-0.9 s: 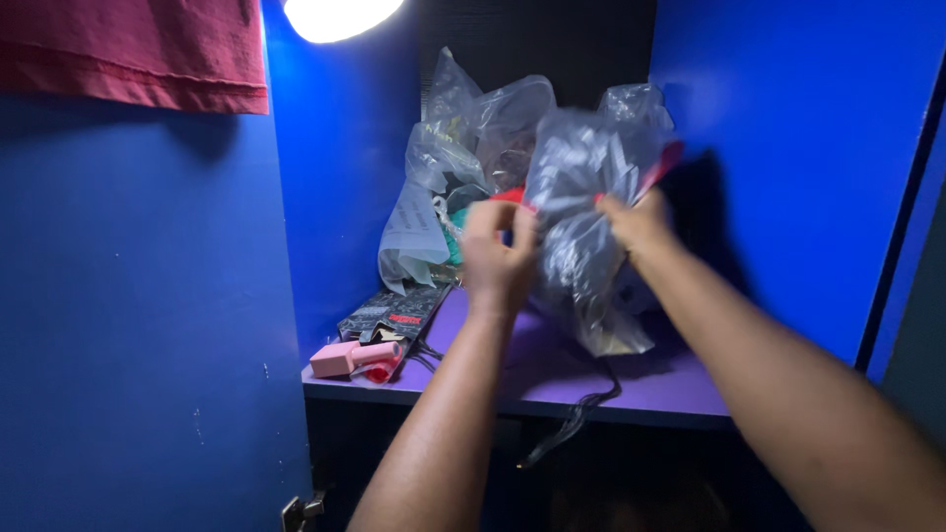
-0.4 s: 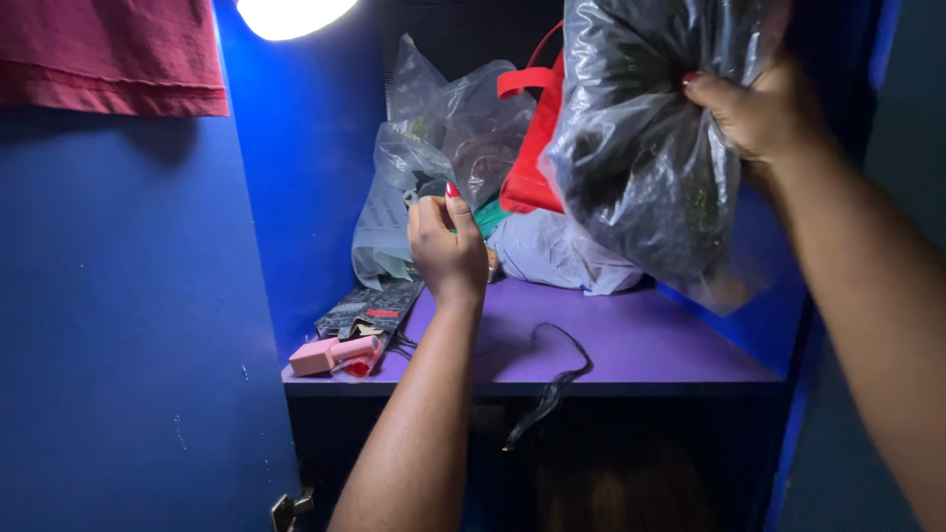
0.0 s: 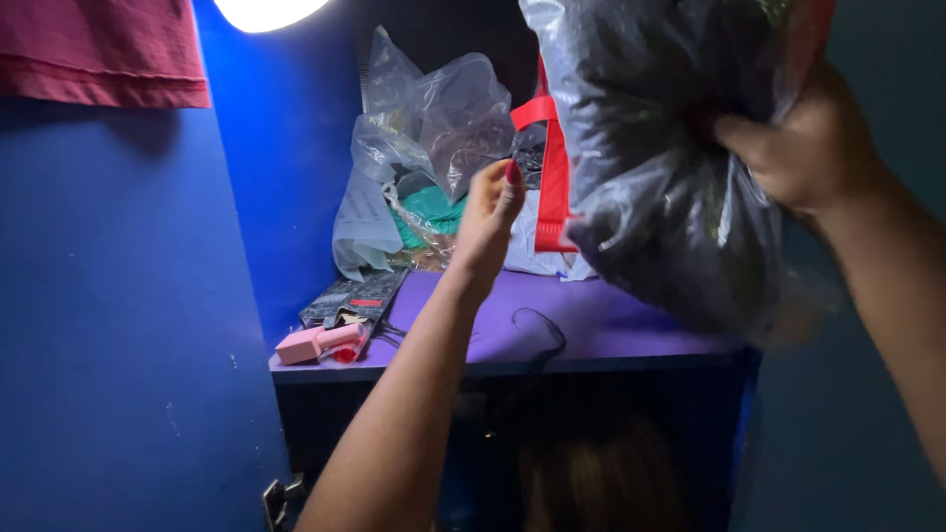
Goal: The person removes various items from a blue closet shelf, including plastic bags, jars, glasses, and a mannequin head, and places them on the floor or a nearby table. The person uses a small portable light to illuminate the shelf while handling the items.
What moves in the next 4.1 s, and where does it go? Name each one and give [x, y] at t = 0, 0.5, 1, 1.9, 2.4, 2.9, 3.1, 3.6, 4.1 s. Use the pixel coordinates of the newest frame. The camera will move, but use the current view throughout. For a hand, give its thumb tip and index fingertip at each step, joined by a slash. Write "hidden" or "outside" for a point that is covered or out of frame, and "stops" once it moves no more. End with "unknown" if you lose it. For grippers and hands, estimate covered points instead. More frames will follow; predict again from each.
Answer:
clear plastic bag with dark contents: [673, 155] [677, 211] [636, 326] outside hidden hidden hidden hidden hidden
red tote bag: [553, 177] [549, 200] [487, 314] outside hidden hidden hidden hidden hidden
left hand: [512, 178]/[511, 170] [617, 218]/[623, 216] [581, 350]/[573, 310] unknown
right hand: [707, 121]/[706, 47] [715, 211]/[735, 107] [726, 353]/[717, 268] outside unknown

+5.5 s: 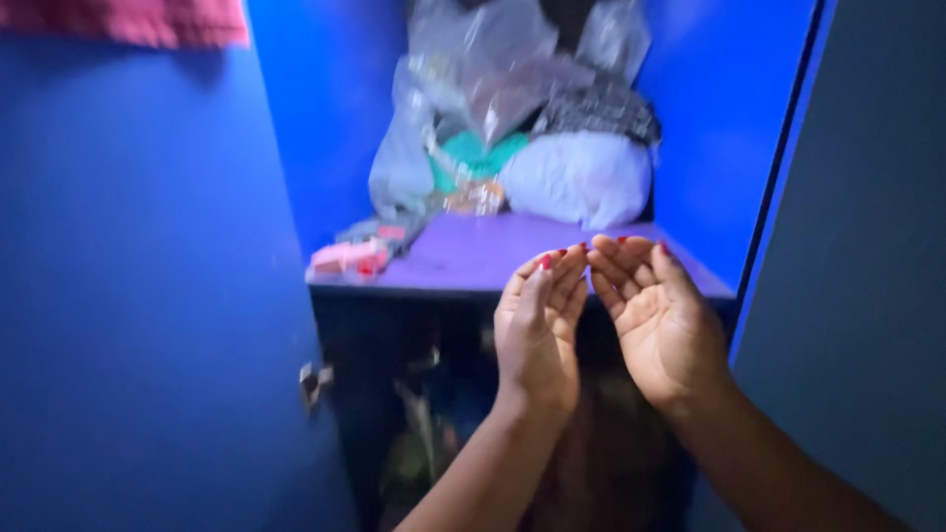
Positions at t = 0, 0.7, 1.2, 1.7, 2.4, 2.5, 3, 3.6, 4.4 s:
clear plastic bag with pinkish-brown contents: [503, 71] [503, 71] [501, 30] [531, 35] [566, 146] [562, 150] [455, 133] [466, 144] [479, 147]
crumpled black plastic bag: [599, 112] [599, 112] [599, 112] [599, 112] [599, 112] [599, 112] [554, 74] [562, 72] [585, 61]
left hand: [538, 272]/[553, 261] [547, 183]/[523, 161] [559, 194]/[528, 169] [550, 178]/[520, 156] [564, 173]/[515, 79] [555, 174]/[516, 105] [426, 150]/[422, 142] [437, 161]/[431, 155] [440, 164]/[442, 152]
right hand: [664, 252]/[632, 250] [608, 66]/[600, 46] [554, 85]/[548, 59] [568, 87]/[578, 37] [574, 151]/[583, 134] [564, 151]/[565, 127] [594, 78]/[592, 55] [605, 65]/[581, 55] [666, 112]/[648, 84]

